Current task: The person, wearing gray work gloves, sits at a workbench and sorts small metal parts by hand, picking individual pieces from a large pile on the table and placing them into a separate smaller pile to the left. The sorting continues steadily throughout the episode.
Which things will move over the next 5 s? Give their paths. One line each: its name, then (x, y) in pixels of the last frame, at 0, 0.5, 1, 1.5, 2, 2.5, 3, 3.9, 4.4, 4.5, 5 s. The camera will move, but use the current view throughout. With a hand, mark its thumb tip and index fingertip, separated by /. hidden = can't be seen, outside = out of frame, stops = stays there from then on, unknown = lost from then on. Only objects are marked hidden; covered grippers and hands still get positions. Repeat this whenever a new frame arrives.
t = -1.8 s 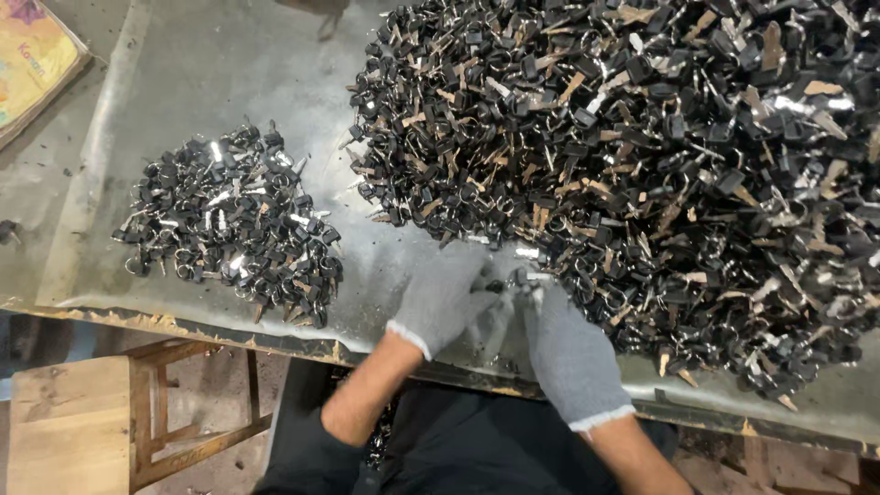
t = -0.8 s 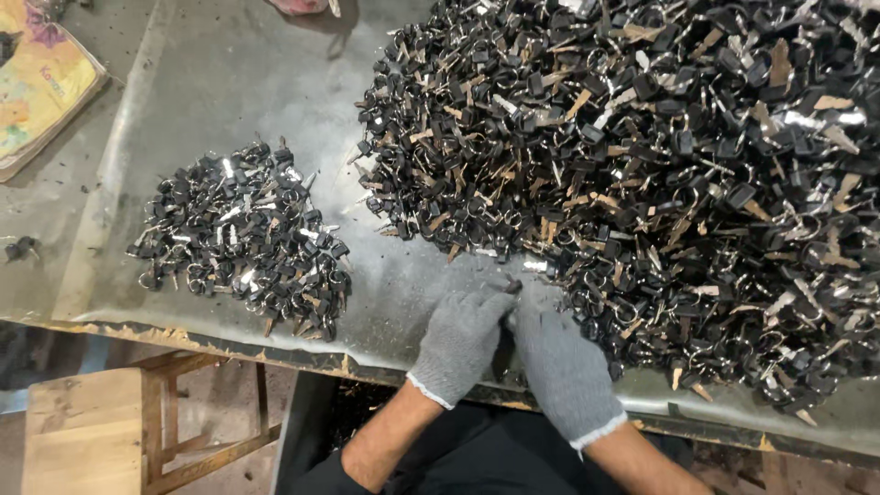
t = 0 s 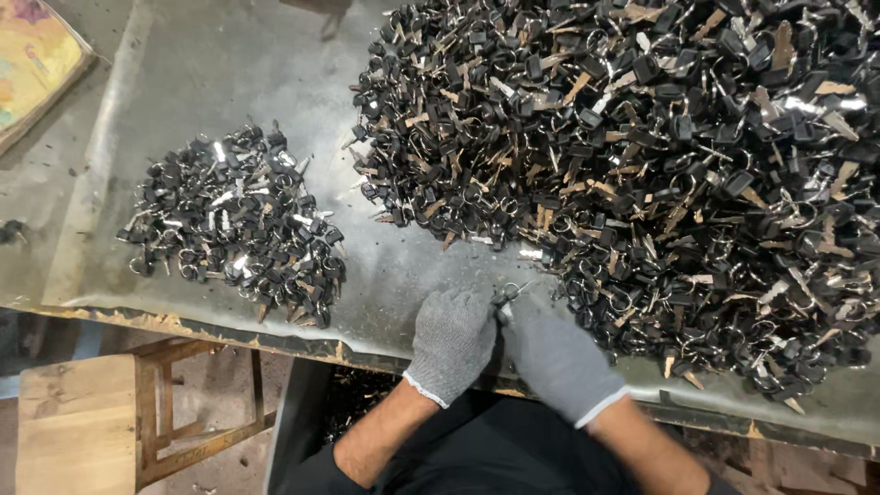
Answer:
small metal hand tool: (505, 312) (518, 310) (524, 311) (515, 339) (567, 418) hidden hidden (592, 391) (556, 349) (541, 345) (525, 302)
small heap of black-headed keys: (235, 224) (235, 224) (196, 202) (168, 189) (185, 185) stops
left hand: (488, 319)/(488, 296) (382, 287)/(377, 284) (327, 192)/(305, 165) (264, 226)/(151, 228) (382, 282)/(361, 279) (402, 315)/(359, 287) (395, 342)/(365, 319) (509, 301)/(515, 272) (500, 283)/(514, 261) (510, 306)/(510, 283) (497, 315)/(499, 305)
right hand: (514, 331)/(527, 315) (519, 326)/(533, 304) (519, 322)/(539, 304) (508, 347)/(527, 321) (546, 394)/(561, 393) (586, 390)/(592, 369) (585, 377)/(591, 359) (577, 386)/(590, 379) (553, 361)/(566, 347) (536, 363)/(555, 344) (527, 321)/(533, 305)

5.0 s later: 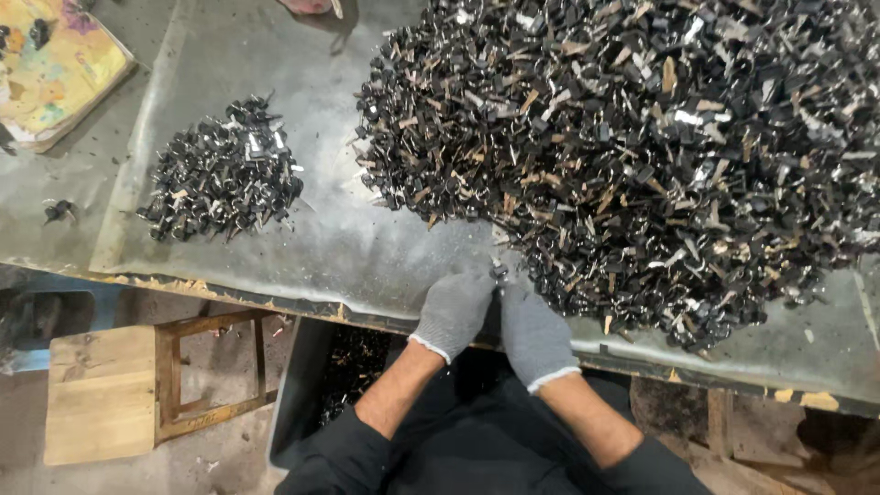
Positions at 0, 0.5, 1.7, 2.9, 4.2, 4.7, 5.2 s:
left hand: (482, 293)/(484, 285) (484, 294)/(490, 281) (480, 301)/(486, 280) (486, 319)/(485, 304) (480, 293)/(484, 281) stops

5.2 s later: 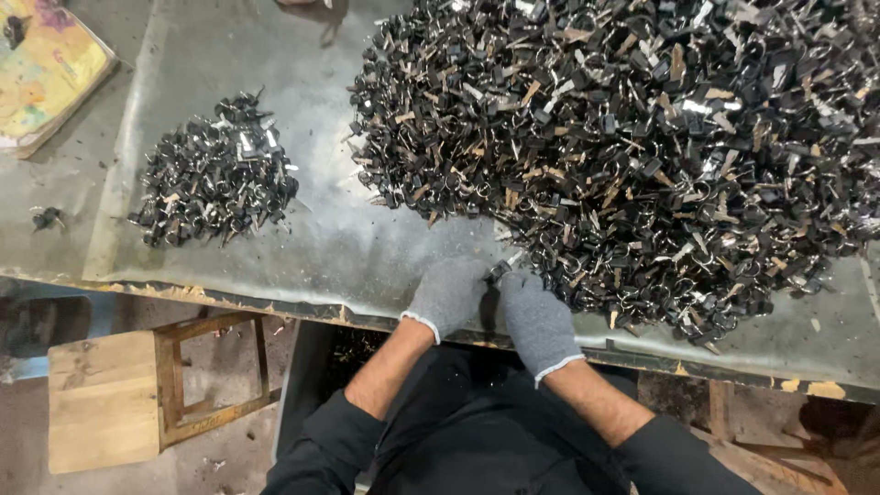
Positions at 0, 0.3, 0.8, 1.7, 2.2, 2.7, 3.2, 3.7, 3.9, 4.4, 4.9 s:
left hand: (484, 283)/(486, 277) (481, 284)/(481, 266) (481, 284)/(487, 272) (479, 284)/(480, 261) (480, 291)/(477, 288) (480, 291)/(479, 291) (480, 288)/(482, 287) (478, 291)/(478, 289) (481, 289)/(473, 290) (477, 280)/(468, 287) (515, 248)/(517, 239)
right hand: (513, 299)/(517, 287) (504, 292)/(512, 294) (504, 294)/(520, 280) (502, 280)/(514, 265) (496, 299)/(509, 281) (499, 303)/(502, 293) (499, 298)/(511, 279) (497, 304)/(497, 257) (505, 309)/(503, 257) (499, 299)/(514, 288) (507, 302)/(510, 269)

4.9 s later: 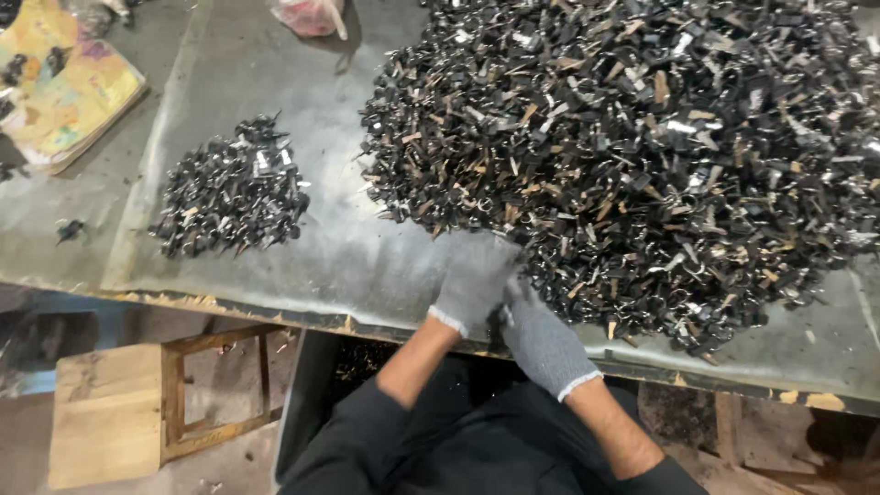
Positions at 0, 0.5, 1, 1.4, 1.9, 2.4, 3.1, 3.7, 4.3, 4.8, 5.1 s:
left hand: (516, 265)/(517, 256) (477, 299)/(481, 290) (483, 307)/(484, 294) (485, 301)/(488, 291) (478, 304)/(486, 291) (481, 295)/(478, 296) (482, 305)/(483, 296) (476, 308)/(477, 282) (483, 307)/(475, 310) (513, 288)/(499, 283) (490, 306)/(483, 285)
right hand: (508, 318)/(512, 286) (497, 313)/(512, 290) (503, 317)/(508, 305) (513, 313)/(518, 298) (503, 307)/(516, 295) (500, 313)/(515, 294) (502, 307)/(516, 296) (499, 300)/(513, 286) (500, 319)/(503, 280) (510, 339)/(522, 290) (503, 323)/(516, 274)

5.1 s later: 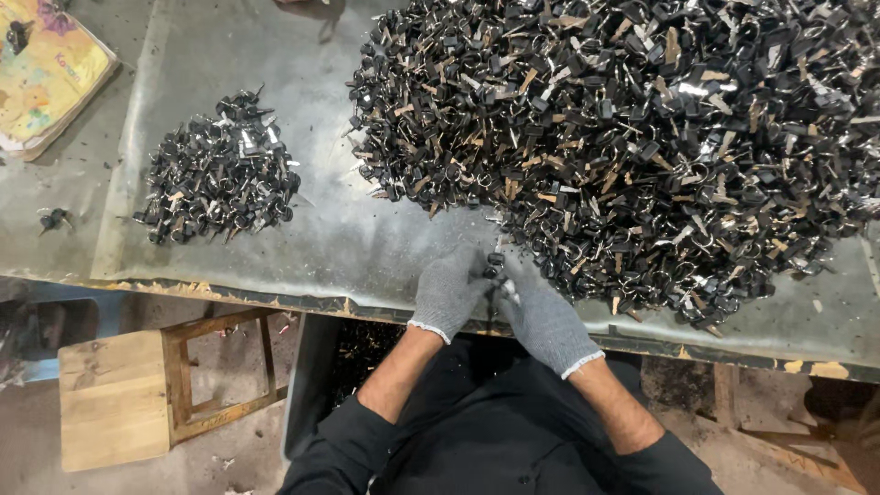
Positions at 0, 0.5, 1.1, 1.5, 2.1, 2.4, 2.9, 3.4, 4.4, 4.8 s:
small metal hand tool: (509, 289) (504, 277) (500, 274) (496, 270) (493, 285) (500, 281) (501, 280) (511, 281) (511, 274) (511, 271)
black-headed keys on a ring: (495, 263) (492, 260) (494, 260) (487, 257) (493, 268) (494, 271) (302, 175) stops
black-headed keys on a ring: hidden hidden hidden hidden hidden hidden hidden (506, 269) (502, 246) (496, 256)
left hand: (490, 282)/(481, 261) (484, 282)/(483, 275) (480, 284)/(480, 283) (478, 280)/(482, 260) (482, 289)/(475, 289) (481, 283)/(468, 289) (507, 229)/(519, 202) (508, 278)/(516, 269) (484, 271)/(490, 253) (484, 274)/(483, 264)
right hand: (503, 299)/(516, 250) (499, 295)/(501, 252) (507, 288)/(514, 266) (492, 283)/(501, 269) (497, 293)/(508, 271) (503, 296)/(520, 281) (501, 296)/(510, 252) (514, 297)/(519, 292) (510, 283)/(519, 274) (502, 280)/(516, 267)

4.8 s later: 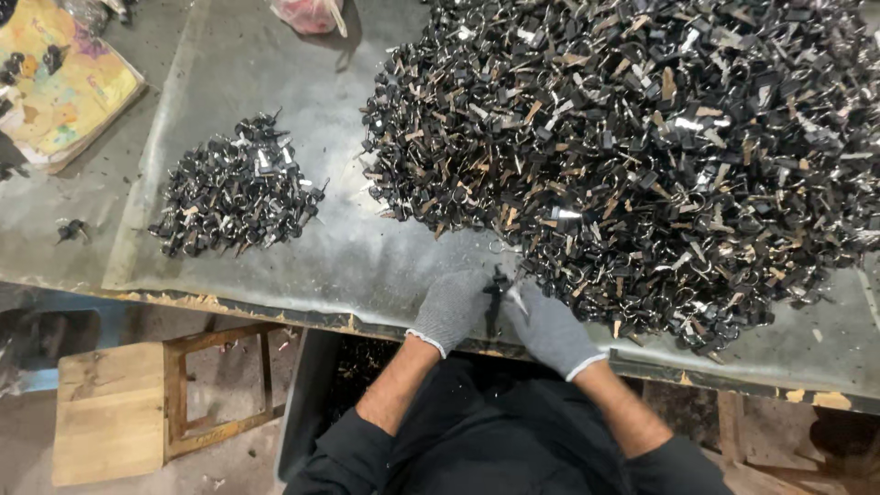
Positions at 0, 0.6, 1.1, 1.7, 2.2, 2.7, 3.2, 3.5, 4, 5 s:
small metal hand tool: (514, 294) (505, 291) (498, 294) (496, 300) (511, 303) (507, 296) (481, 325) (519, 298) (503, 296) (494, 279)
left hand: (487, 296)/(487, 287) (485, 302)/(486, 296) (484, 296)/(486, 284) (482, 300)/(496, 281) (483, 305)/(475, 300) (485, 300)/(485, 299) (477, 289)/(494, 266) (493, 292)/(494, 275) (480, 295)/(476, 286) (473, 291)/(486, 272)
right hand: (505, 303)/(519, 290) (497, 309)/(509, 304) (507, 301)/(519, 295) (497, 304)/(510, 297) (514, 319)/(524, 292) (515, 308)/(529, 301) (482, 333)/(489, 316) (514, 308)/(529, 297) (496, 308)/(505, 274) (499, 309)/(508, 287)

